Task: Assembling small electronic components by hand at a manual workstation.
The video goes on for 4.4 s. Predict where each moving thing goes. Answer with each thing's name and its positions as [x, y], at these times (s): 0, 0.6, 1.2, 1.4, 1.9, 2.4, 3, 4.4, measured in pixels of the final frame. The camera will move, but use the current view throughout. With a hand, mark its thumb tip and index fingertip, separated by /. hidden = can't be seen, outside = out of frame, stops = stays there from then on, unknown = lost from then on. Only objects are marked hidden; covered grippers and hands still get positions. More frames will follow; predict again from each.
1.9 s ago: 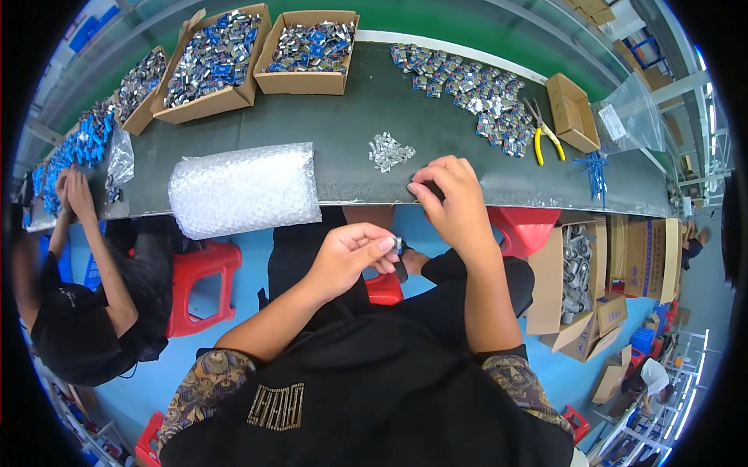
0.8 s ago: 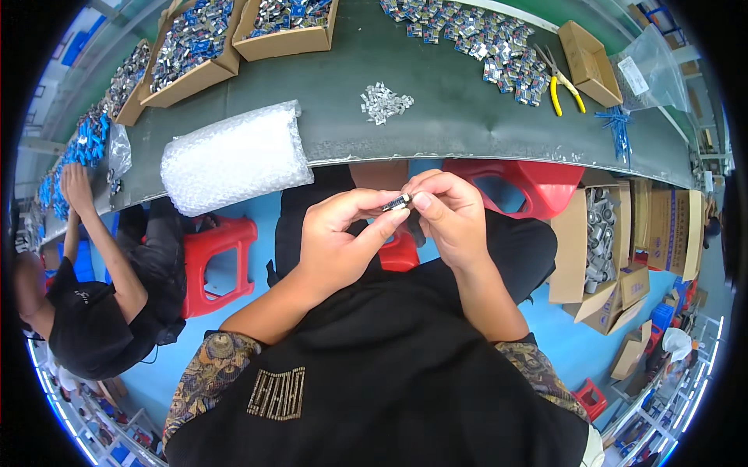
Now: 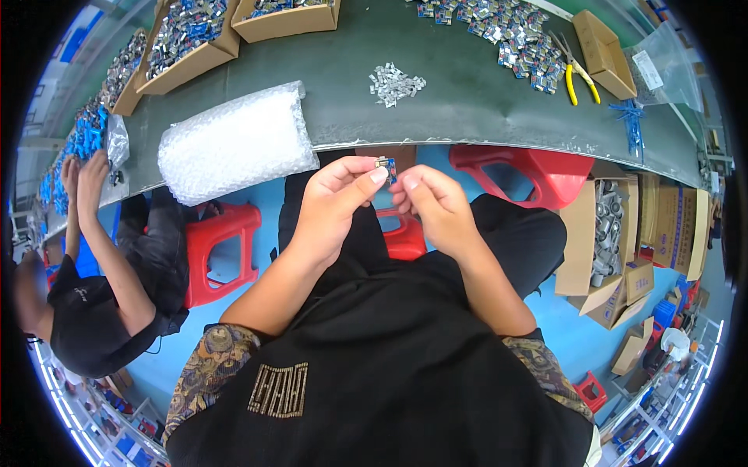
small blue circuit board with display: [387, 169] [393, 173] [386, 164] [379, 162] [378, 162] [376, 161] [386, 186] [377, 162]
left hand: [379, 175]/[382, 166] [386, 182]/[386, 189] [378, 178]/[376, 197] [373, 173]/[372, 192] [374, 171]/[382, 184] [370, 170]/[378, 184] [376, 201]/[373, 222] [371, 176]/[378, 185]
right hand: [410, 177]/[395, 187] [401, 186]/[396, 202] [394, 176]/[394, 197] [389, 174]/[387, 195] [387, 172]/[381, 189] [386, 170]/[379, 189] [389, 202]/[399, 214] [385, 169]/[384, 187]

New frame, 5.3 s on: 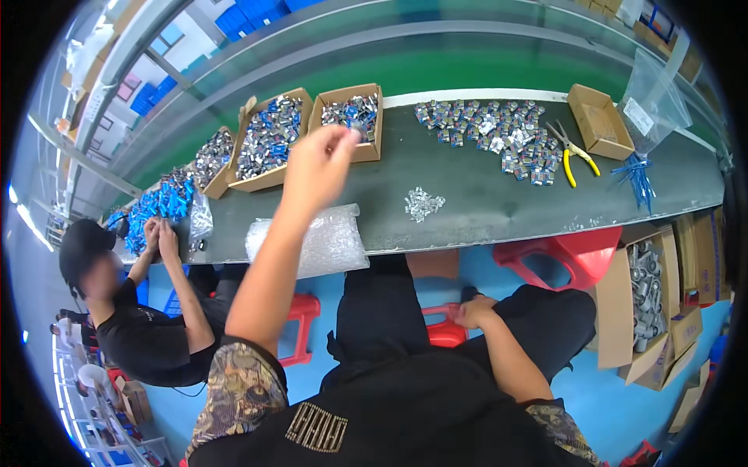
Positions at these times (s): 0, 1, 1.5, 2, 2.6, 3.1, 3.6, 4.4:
small blue circuit board with display: [521, 173] [521, 173] [513, 166] [463, 130] [461, 139] [453, 143] [458, 142] [461, 141]
left hand: [358, 142]/[352, 142] [442, 148]/[415, 158] [448, 143]/[435, 160] [443, 132]/[444, 131] [444, 138]/[442, 137] [441, 138]/[440, 133] [439, 138]/[445, 139] [440, 141]/[447, 136]
right hand: [454, 309]/[456, 314] [519, 181]/[519, 172] [516, 177]/[522, 166] [462, 140]/[464, 127] [463, 150]/[471, 135] [462, 157]/[459, 134] [463, 155]/[463, 124] [466, 153]/[466, 125]

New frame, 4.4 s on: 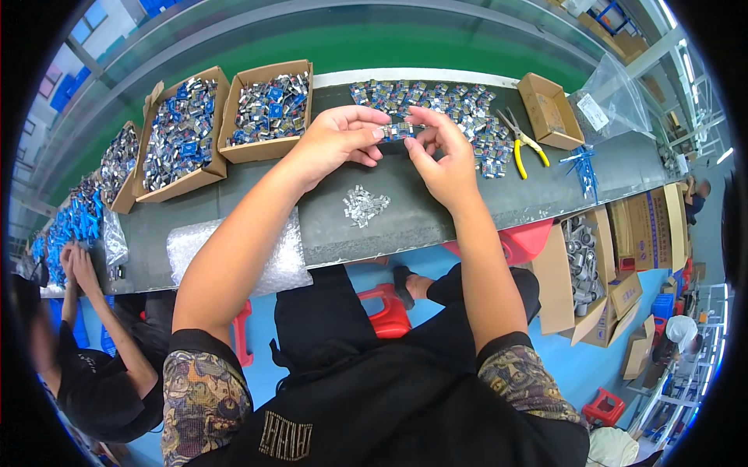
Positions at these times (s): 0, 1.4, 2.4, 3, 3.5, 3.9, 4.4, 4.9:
left hand: [382, 131]/[387, 123] [383, 125]/[390, 118] [385, 123]/[394, 123] [387, 127]/[391, 119] [377, 120]/[387, 121] [376, 116]/[387, 122] [390, 134]/[391, 120] [393, 139]/[395, 124]
right hand: [411, 143]/[413, 112] [413, 139]/[414, 113] [414, 143]/[416, 115] [404, 153]/[406, 122] [408, 150]/[406, 121] [405, 149]/[403, 122] [404, 152]/[403, 125] [402, 154]/[404, 129]

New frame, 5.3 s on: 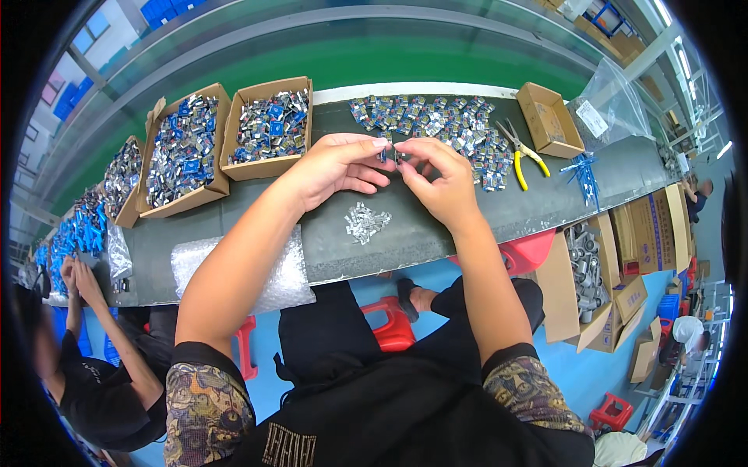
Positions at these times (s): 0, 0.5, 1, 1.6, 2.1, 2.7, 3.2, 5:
small blue circuit board with display: [385, 153] [387, 160] [383, 153] [389, 153] [392, 160] [391, 161] [393, 163] [402, 164]
left hand: [382, 141]/[389, 150] [386, 145]/[390, 154] [382, 140]/[389, 150] [382, 141]/[394, 149] [389, 149]/[396, 154] [390, 148]/[394, 155] [395, 154]/[399, 160] [399, 174]/[409, 150]

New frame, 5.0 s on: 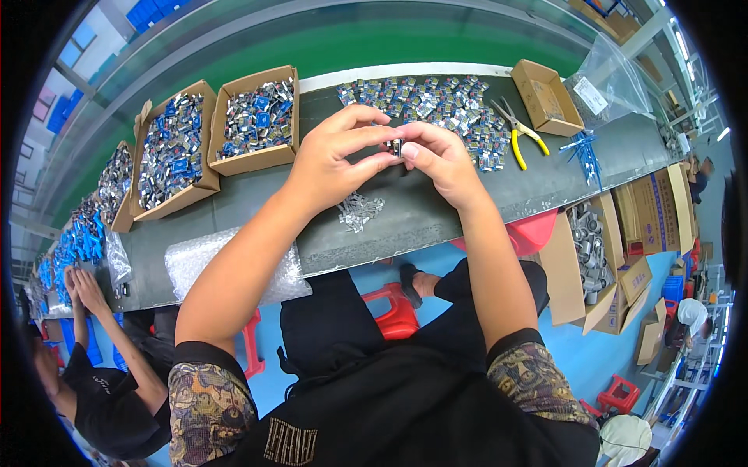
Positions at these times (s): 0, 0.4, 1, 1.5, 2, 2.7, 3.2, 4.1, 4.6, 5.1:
small blue circuit board with display: [392, 147] [391, 147] [394, 147] [393, 141] [366, 111] [364, 111] [385, 134] [398, 150] [398, 151] [378, 126]
small blue circuit board with display: [400, 148] [399, 147] [402, 148] [405, 146] [433, 148] [437, 170] [413, 141] [407, 150] [405, 152] [391, 125]
left hand: [389, 157]/[398, 132] [391, 160]/[398, 135] [392, 161]/[401, 133] [392, 158]/[400, 125] [357, 107]/[375, 107] [350, 103]/[381, 114] [389, 150]/[389, 125] [393, 167]/[401, 134] [396, 170]/[400, 138] [383, 141]/[384, 119]
right hand: [407, 146]/[391, 134] [407, 146]/[392, 137] [410, 150]/[393, 141] [416, 150]/[393, 139] [453, 143]/[412, 151] [460, 159]/[418, 178] [427, 125]/[407, 155] [415, 132]/[414, 167] [412, 135]/[414, 171] [395, 158]/[398, 130]

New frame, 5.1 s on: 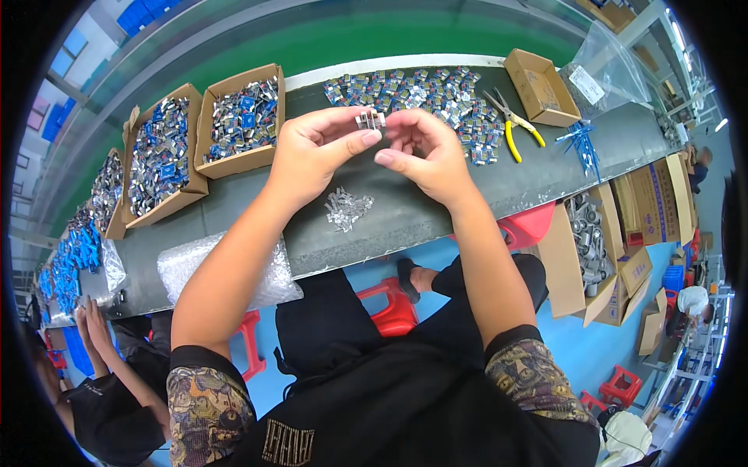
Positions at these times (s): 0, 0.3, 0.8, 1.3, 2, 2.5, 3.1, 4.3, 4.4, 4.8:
small blue circuit board with display: [365, 121] [371, 130] [376, 135] [373, 139] [368, 135] [371, 138] stops
small blue circuit board with display: [378, 120] [381, 132] [386, 136] [381, 141] stops
left hand: [370, 137]/[370, 114] [371, 133]/[377, 129] [375, 137]/[381, 140] [369, 133]/[378, 148] [375, 137]/[375, 135] [374, 149]/[378, 135] [377, 151]/[379, 136] [377, 153]/[380, 144] stops

